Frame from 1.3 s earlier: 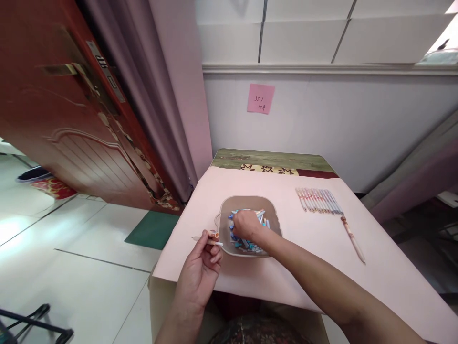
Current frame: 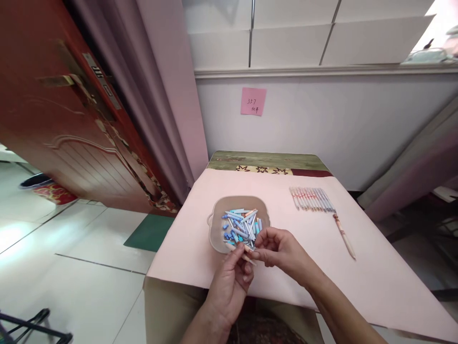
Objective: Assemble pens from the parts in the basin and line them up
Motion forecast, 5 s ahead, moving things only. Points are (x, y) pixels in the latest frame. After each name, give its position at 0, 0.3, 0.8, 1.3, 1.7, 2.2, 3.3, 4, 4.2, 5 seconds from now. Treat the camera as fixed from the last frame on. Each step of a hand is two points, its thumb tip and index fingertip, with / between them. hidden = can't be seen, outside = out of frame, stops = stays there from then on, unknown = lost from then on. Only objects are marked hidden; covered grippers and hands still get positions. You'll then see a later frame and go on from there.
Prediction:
cream pen with pointed tip: (240, 252) (233, 250) (229, 248) (230, 241) (220, 236) (232, 237) (234, 240) stops
orange patterned upper pen barrel: (245, 248) (241, 244) (237, 242) (257, 223) (249, 241) (255, 242) (254, 245) (253, 248) (247, 247) (247, 246)
left hand: (244, 244)/(245, 248) (236, 240)/(239, 243) (231, 237)/(233, 240) (232, 239)/(235, 235) (226, 237)/(227, 230) (237, 238)/(236, 231) (240, 239)/(239, 238) (238, 241)/(238, 238) (240, 243)/(241, 240) (241, 241)/(242, 238)
right hand: (251, 254)/(257, 249) (246, 249)/(245, 238) (243, 245)/(238, 239) (258, 231)/(251, 226) (252, 245)/(244, 237) (254, 245)/(249, 237) (252, 244)/(253, 251) (248, 250)/(247, 244) (249, 246)/(249, 255) (250, 246)/(250, 257)

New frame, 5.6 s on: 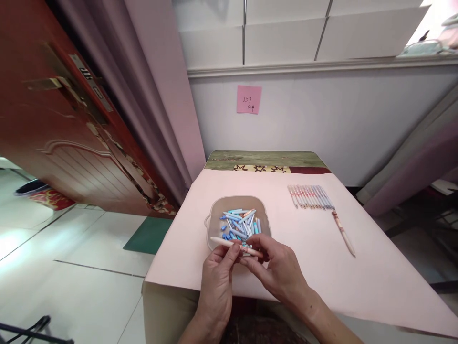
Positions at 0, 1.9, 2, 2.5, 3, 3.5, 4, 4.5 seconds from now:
cream pen with pointed tip: (235, 247) (228, 208) (228, 210) (231, 217) (247, 217) (255, 216) (260, 220) (257, 224)
orange patterned upper pen barrel: (252, 252) (226, 202) (227, 202) (232, 206) (249, 206) (258, 207) (262, 213) (256, 212)
small brown pen topper: hidden hidden hidden (242, 197) (260, 190) (269, 192) (268, 200) (255, 198)
left hand: (241, 246)/(241, 243) (233, 211)/(235, 211) (233, 212)/(235, 212) (234, 220)/(235, 218) (251, 221)/(252, 218) (259, 222)/(259, 218) (262, 226)/(262, 222) (264, 230)/(263, 229)
right hand: (246, 254)/(247, 252) (240, 211)/(240, 214) (240, 210)/(239, 213) (244, 189)/(242, 190) (261, 188)/(261, 189) (275, 183)/(267, 184) (274, 187)/(266, 186) (278, 193)/(270, 187)

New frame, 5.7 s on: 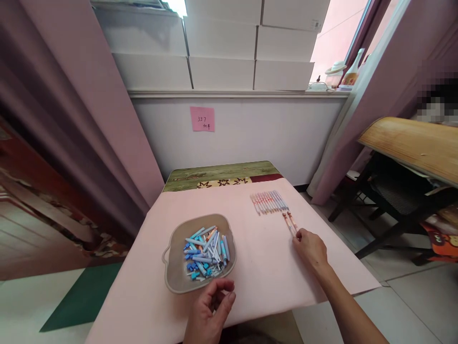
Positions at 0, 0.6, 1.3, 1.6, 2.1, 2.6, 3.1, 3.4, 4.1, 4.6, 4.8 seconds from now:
orange patterned upper pen barrel: hidden hidden hidden hidden hidden (196, 235) (178, 233) (161, 235) (161, 243) (166, 241) (164, 241)
left hand: (234, 292)/(232, 287) (176, 286)/(169, 279) (159, 289)/(151, 282) (157, 297)/(154, 289) (171, 276)/(165, 268) (158, 256)/(156, 252) (176, 228)/(182, 232) (161, 230)/(165, 235) (165, 242)/(163, 239) (170, 238)/(171, 239) (168, 238)/(169, 239)
right hand: (298, 239)/(298, 240) (299, 234)/(302, 235) (203, 253)/(203, 252) (198, 264)/(199, 261) (201, 251)/(203, 251) (197, 235)/(202, 244) (198, 227)/(199, 239) (204, 235)/(203, 238) (205, 238)/(203, 241) (211, 245)/(210, 241) (208, 246)/(208, 245)

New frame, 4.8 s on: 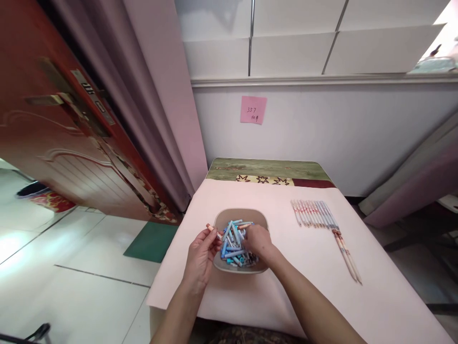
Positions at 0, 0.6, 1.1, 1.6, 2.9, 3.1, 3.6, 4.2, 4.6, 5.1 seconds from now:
orange patterned upper pen barrel: (214, 231) (217, 231) (211, 231) (213, 233) hidden hidden hidden (236, 237) (233, 239) (215, 232)
thin white inner pen tube: hidden (259, 220) (252, 225) hidden (276, 224) (276, 222) (273, 223) (264, 218) (252, 224) (229, 223)
left hand: (218, 230)/(217, 229) (221, 232)/(219, 231) (213, 230)/(212, 230) (218, 233)/(215, 229) (251, 240)/(255, 236) (251, 244)/(254, 236) (257, 238)/(255, 234) (252, 239)/(249, 225) (249, 239)/(246, 226) (235, 227)/(230, 223)
right hand: (246, 242)/(246, 240) (261, 214)/(259, 221) (251, 225)/(251, 231) (249, 225)/(247, 229) (275, 213)/(275, 218) (275, 213)/(274, 218) (276, 213)/(274, 218) (269, 212)/(266, 215) (254, 223)/(252, 228) (251, 226)/(248, 225)

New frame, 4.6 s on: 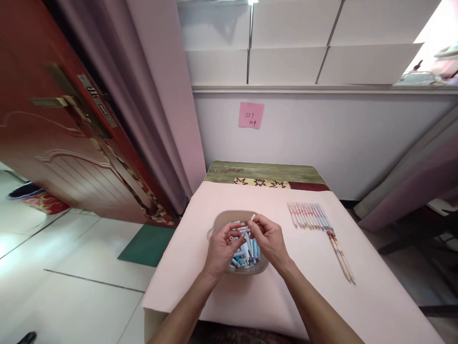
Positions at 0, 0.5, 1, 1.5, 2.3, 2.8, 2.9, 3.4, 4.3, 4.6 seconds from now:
orange patterned upper pen barrel: (230, 239) (213, 231) (207, 234) (200, 239) (209, 241) (224, 241) (225, 240) (232, 238) (207, 233) (204, 236)
thin white inner pen tube: (249, 224) (226, 223) (216, 235) (204, 249) hidden hidden hidden hidden hidden hidden
left hand: (246, 239)/(243, 226) (233, 227)/(228, 223) (218, 230)/(217, 230) (200, 236)/(203, 234) (207, 241)/(210, 238) (222, 239)/(224, 240) (222, 239)/(225, 240) (229, 236)/(233, 237) (205, 233)/(208, 232) (201, 237)/(205, 234)
right hand: (250, 222)/(249, 227) (247, 225)/(245, 225) (246, 236)/(247, 236) (240, 237)/(238, 240) (235, 241)/(234, 241) (243, 236)/(241, 234) (244, 234)/(242, 235) (249, 234)/(247, 235) (241, 224)/(243, 228) (249, 242)/(245, 245)

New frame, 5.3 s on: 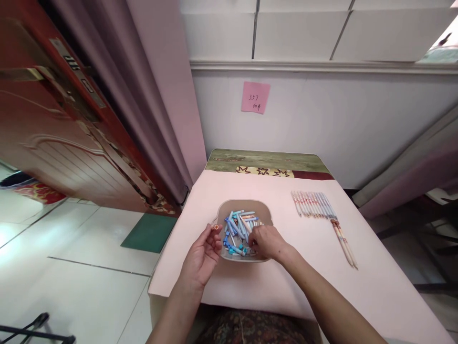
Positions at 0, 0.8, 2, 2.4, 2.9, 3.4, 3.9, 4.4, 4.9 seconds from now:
orange patterned upper pen barrel: (215, 227) (221, 227) (231, 231) (235, 232) (214, 229) (214, 229) (220, 226) (228, 229) (236, 241)
cream lower pen barrel: hidden hidden hidden hidden hidden (243, 218) (246, 235) (251, 239) (261, 253)
left hand: (212, 227)/(215, 225) (218, 227)/(220, 227) (236, 231)/(234, 230) (230, 230)/(231, 229) (213, 228)/(216, 227) (216, 229)/(217, 229) (224, 227)/(226, 226) (233, 229)/(235, 227) (244, 242)/(246, 240)
right hand: (256, 247)/(250, 247) (256, 244)/(252, 244) (249, 232)/(245, 234) (245, 227)/(244, 224) (255, 227)/(255, 227) (251, 226)/(252, 226) (255, 240)/(254, 241) (259, 242)/(254, 240) (267, 255)/(263, 255)

